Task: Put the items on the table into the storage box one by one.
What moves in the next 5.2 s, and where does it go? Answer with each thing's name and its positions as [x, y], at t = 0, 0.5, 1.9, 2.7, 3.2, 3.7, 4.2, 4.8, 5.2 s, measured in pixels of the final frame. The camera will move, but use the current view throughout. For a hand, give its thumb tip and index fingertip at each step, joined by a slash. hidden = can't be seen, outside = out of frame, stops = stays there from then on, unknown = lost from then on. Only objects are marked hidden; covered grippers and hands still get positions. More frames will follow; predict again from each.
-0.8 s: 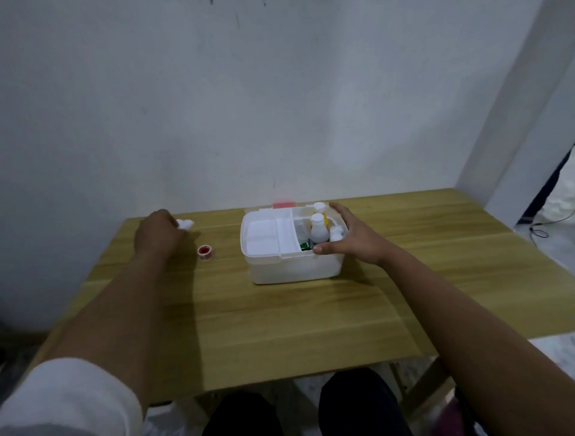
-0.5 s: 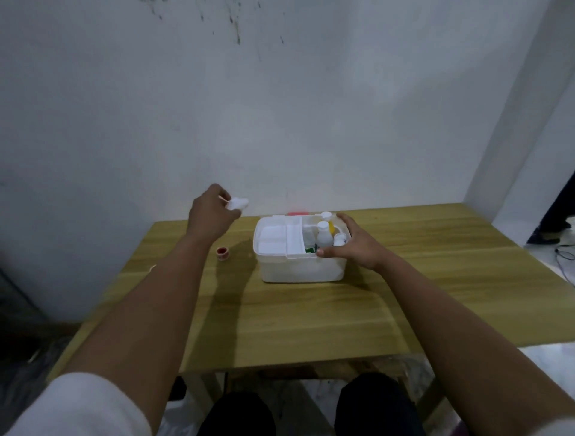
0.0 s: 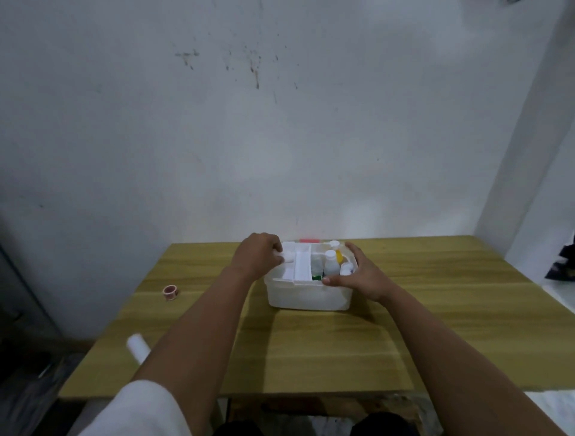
red and white tape roll: [232, 276] [232, 276] [240, 274] [243, 267] [286, 251] [285, 264] [286, 270] stops
white gauze roll: [139, 348] [139, 348] [139, 348] [139, 348] [139, 348] [139, 348] [139, 348] [144, 358] [204, 280]
left hand: [280, 258]/[279, 250] [247, 241]/[241, 239] [244, 277]/[236, 277] [247, 265]/[242, 267] [293, 251]/[287, 247] [287, 265]/[283, 260] [279, 255]/[271, 247] [157, 353]/[128, 341] [216, 274]/[199, 271]

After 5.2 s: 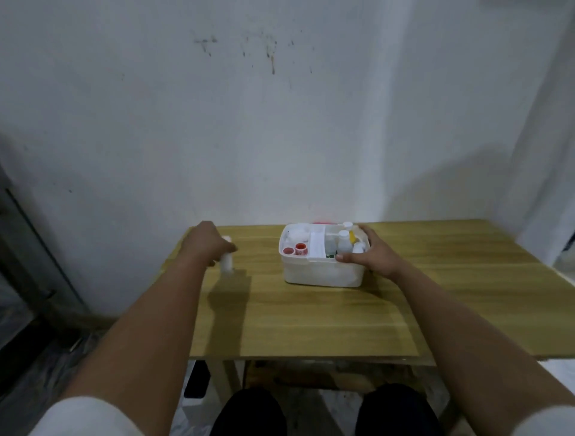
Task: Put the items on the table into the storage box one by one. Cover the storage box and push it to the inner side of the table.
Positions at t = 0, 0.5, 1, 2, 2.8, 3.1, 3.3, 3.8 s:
white gauze roll: [226, 255] [317, 241] [315, 246] [315, 246] [315, 246] [315, 246] hidden hidden
white storage box with clear lid and red latch: [323, 257] [323, 257] [323, 257] [323, 260] [323, 259] [323, 257] [322, 250] [322, 228]
left hand: [236, 251]/[220, 249] [324, 228]/[310, 221] [300, 216]/[290, 219] [283, 179]/[290, 204] [313, 255]/[288, 226] [320, 268]/[289, 226] [308, 237]/[288, 216] [307, 215]/[287, 202]
right hand: [336, 260]/[354, 227] [338, 260]/[357, 226] [339, 257]/[357, 225] [361, 181]/[353, 200] [327, 267]/[349, 225] [328, 269]/[348, 223] [333, 241]/[355, 215] [333, 215]/[358, 200]

